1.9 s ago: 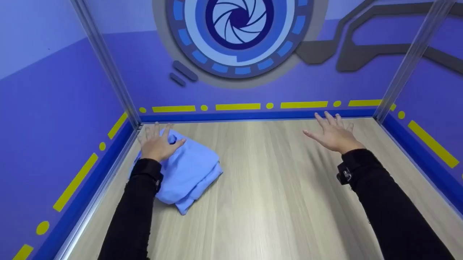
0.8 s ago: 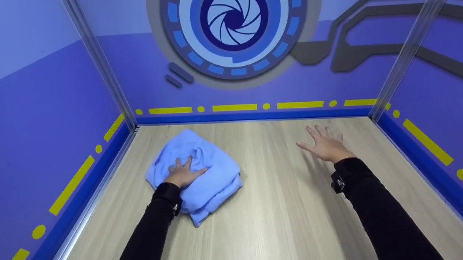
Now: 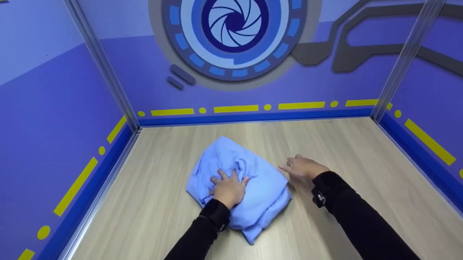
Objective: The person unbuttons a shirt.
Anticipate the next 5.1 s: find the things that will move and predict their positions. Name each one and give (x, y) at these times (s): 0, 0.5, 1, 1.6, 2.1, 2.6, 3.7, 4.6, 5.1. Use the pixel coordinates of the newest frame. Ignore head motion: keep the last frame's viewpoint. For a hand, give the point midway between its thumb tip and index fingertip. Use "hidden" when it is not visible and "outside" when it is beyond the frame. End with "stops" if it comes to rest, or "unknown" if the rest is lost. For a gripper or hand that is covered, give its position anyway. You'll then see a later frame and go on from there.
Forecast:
light blue button-up shirt: (243, 186) (263, 194) (266, 173) (252, 159) (254, 184) (259, 188) (259, 181) (254, 188) (262, 187)
left hand: (243, 175) (233, 164) (217, 160) (205, 150) (219, 164) (230, 167) (215, 147) (226, 170) (222, 174)
right hand: (286, 165) (283, 172) (294, 145) (279, 130) (258, 201) (297, 153) (311, 141) (293, 169) unknown

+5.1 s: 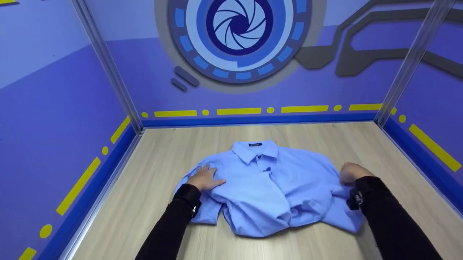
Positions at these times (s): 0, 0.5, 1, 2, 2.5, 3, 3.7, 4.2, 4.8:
light blue button-up shirt: (264, 190) (267, 194) (262, 194) (260, 179) (262, 177) (265, 172) (265, 172) (264, 171) (274, 169)
left hand: (224, 177) (215, 166) (208, 162) (199, 167) (188, 194) (196, 185) (183, 161) unknown

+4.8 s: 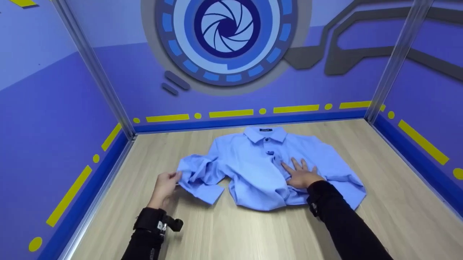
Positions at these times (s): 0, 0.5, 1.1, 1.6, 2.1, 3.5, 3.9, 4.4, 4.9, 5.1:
light blue button-up shirt: (268, 170) (267, 169) (266, 170) (267, 169) (265, 169) (255, 168) (255, 168) (243, 169) stops
left hand: (186, 175) (164, 166) (173, 185) (172, 191) (180, 184) (235, 174) (234, 178) stops
right hand: (286, 174) (286, 174) (285, 174) (286, 174) (283, 173) (329, 167) (328, 160) (271, 138) (250, 170) (279, 152)

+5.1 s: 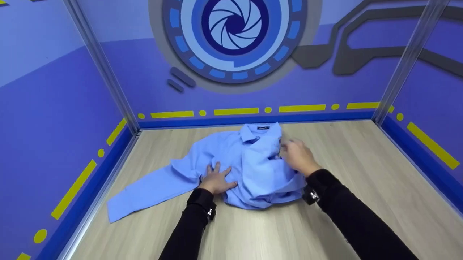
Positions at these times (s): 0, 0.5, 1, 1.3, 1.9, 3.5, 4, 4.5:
right hand: (284, 152) (331, 165) (334, 160) (301, 169) unknown

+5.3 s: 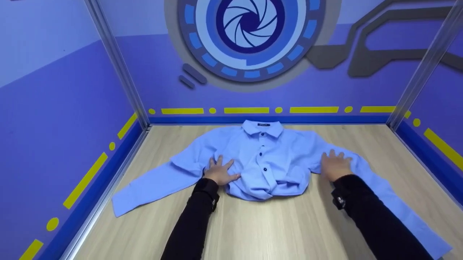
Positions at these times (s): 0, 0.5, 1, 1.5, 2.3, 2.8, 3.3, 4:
light blue button-up shirt: (263, 161) (263, 161) (263, 161) (267, 164) (266, 162) (265, 172) (264, 179) (264, 179)
left hand: (240, 169) (229, 170) (232, 189) (211, 185) (216, 169) (211, 171) (210, 193) (212, 172)
right hand: (324, 163) (312, 179) (308, 186) (330, 181) (313, 162) (319, 159) (314, 189) (313, 198)

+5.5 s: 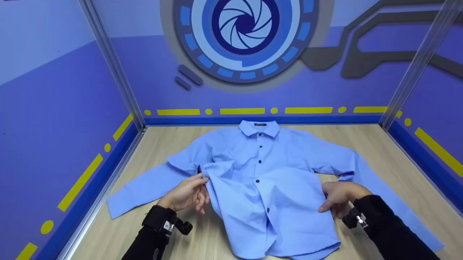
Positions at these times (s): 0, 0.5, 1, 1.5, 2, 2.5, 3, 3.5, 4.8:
left hand: (212, 184) (212, 204) unknown
right hand: (324, 208) (322, 208) (321, 208) (317, 199) (320, 191) (326, 208) (319, 174) (300, 171) (280, 167)

